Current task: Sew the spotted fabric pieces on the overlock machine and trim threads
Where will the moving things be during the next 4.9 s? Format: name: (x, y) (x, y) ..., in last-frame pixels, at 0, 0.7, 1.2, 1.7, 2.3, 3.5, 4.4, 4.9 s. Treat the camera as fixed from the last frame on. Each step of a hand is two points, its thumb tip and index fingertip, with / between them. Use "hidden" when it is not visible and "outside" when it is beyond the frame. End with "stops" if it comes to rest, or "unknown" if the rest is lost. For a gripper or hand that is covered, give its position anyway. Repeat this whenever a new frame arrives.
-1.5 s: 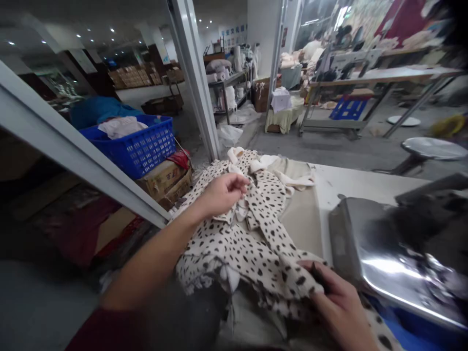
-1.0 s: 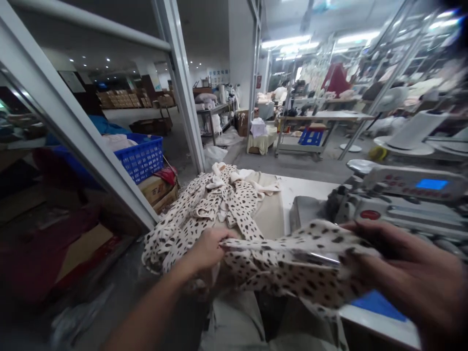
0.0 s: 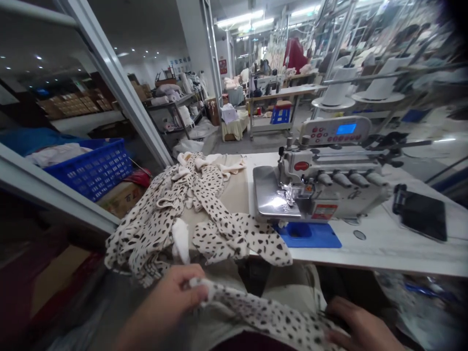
spotted fabric strip: (267, 314) (283, 300) (272, 281) (290, 293) (318, 312) (291, 277) (277, 229) (281, 227)
spotted fabric strip: (238, 232) (240, 228) (214, 225) (215, 224) (218, 224) (195, 219) (233, 210) (237, 216)
black thread snips: (333, 321) (284, 247) (282, 243) (297, 253) (320, 267) (277, 224) (306, 214) (306, 214)
left hand: (211, 289)/(204, 298) (234, 234)/(230, 222) (137, 200)/(134, 200) (239, 243)/(249, 241) (272, 243)/(274, 240) (264, 236)/(258, 233) (284, 203)/(280, 191) (289, 205)/(284, 196)
right hand: (324, 323)/(331, 322) (275, 244)/(279, 254) (270, 243)/(273, 249) unknown

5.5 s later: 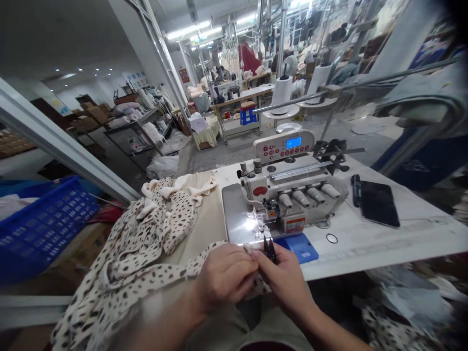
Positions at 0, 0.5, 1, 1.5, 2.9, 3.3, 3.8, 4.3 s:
spotted fabric strip: (257, 285) (248, 287) (247, 286) (247, 281) (217, 252) stops
spotted fabric strip: (168, 275) (157, 281) (159, 279) (165, 277) (177, 268) (176, 270) (175, 268) (178, 266)
black thread snips: (269, 249) (274, 255) (267, 257) (266, 261) (295, 245) (280, 238) (274, 239) (273, 236)
left hand: (248, 272)/(260, 272) (248, 266)/(243, 258) (246, 257)/(240, 259) (243, 254)/(236, 261) (264, 248)/(269, 244) (262, 249)/(267, 240) (262, 248)/(267, 239) (260, 254)/(267, 236)
right hand: (252, 249)/(252, 256) (252, 256)/(257, 256) (248, 261)/(253, 260) (249, 257)/(255, 267) (295, 238)/(291, 261) (284, 237)/(289, 250) (281, 236)/(284, 247) (279, 234)/(281, 245)

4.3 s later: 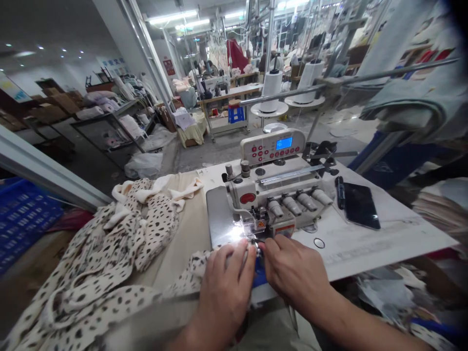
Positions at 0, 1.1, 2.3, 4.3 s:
spotted fabric strip: (195, 270) (238, 307) (269, 265) (241, 290)
spotted fabric strip: (146, 297) (137, 301) (161, 329) outside
black thread snips: (261, 247) (274, 273) (293, 275) hidden
left hand: (247, 269)/(255, 249) (247, 258)/(240, 239) (273, 301)/(278, 291) (226, 240)/(234, 238)
right hand: (268, 245)/(270, 257) (276, 283)/(273, 280) (277, 265)/(274, 265) unknown

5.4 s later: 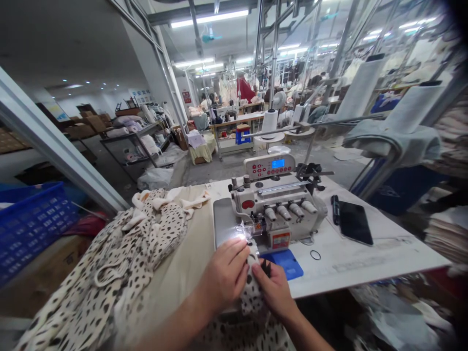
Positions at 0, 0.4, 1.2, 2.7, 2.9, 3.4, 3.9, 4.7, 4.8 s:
spotted fabric strip: (252, 288) (252, 289) (240, 235) (235, 231) (232, 229) (240, 238) (252, 271) (249, 270) (249, 270)
spotted fabric strip: (238, 334) (240, 333) (250, 327) (256, 297) (254, 296) (241, 306) (238, 303) (226, 313) (226, 313)
left hand: (244, 267)/(254, 250) (248, 268)/(252, 250) (251, 272)/(260, 259) (250, 270)/(257, 258) (249, 270)/(256, 257) (247, 264)/(256, 256) (246, 259)/(254, 248) (244, 260)/(250, 249) (243, 255)/(248, 243)
right hand: (254, 264)/(251, 275) (255, 264)/(254, 276) (256, 263)/(250, 272) (255, 265)/(248, 270) (254, 266)/(247, 269) (251, 269)/(248, 271) (252, 266)/(248, 265) (247, 266)/(246, 275) (247, 267)/(246, 275)

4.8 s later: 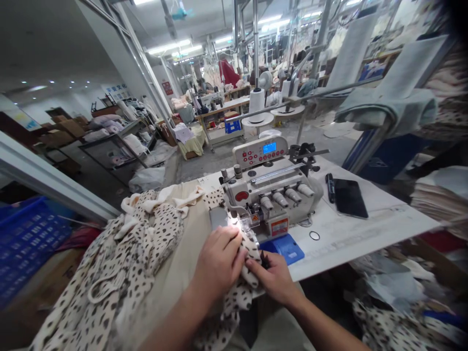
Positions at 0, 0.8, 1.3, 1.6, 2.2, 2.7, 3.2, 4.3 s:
spotted fabric strip: (249, 263) (241, 236) (237, 228) (235, 228) (245, 250) (244, 245) (244, 247) (237, 230)
spotted fabric strip: (230, 312) (230, 306) (235, 302) (238, 295) (215, 305) (214, 316) (256, 304) (254, 294)
black thread snips: (264, 260) (264, 260) (267, 259) (267, 259) (269, 266) (267, 264) (266, 270) (273, 264)
left hand: (241, 250)/(246, 237) (244, 253)/(250, 249) (246, 253)/(253, 247) (248, 252)/(255, 244) (188, 314)/(182, 320) (284, 331)/(281, 324) unknown
right hand: (247, 261)/(247, 268) (248, 258)/(249, 267) (249, 258)/(250, 265) (250, 257)/(251, 264) (251, 275)/(251, 270) (251, 265)/(256, 273) (250, 273)/(255, 279) (254, 262)/(251, 258)

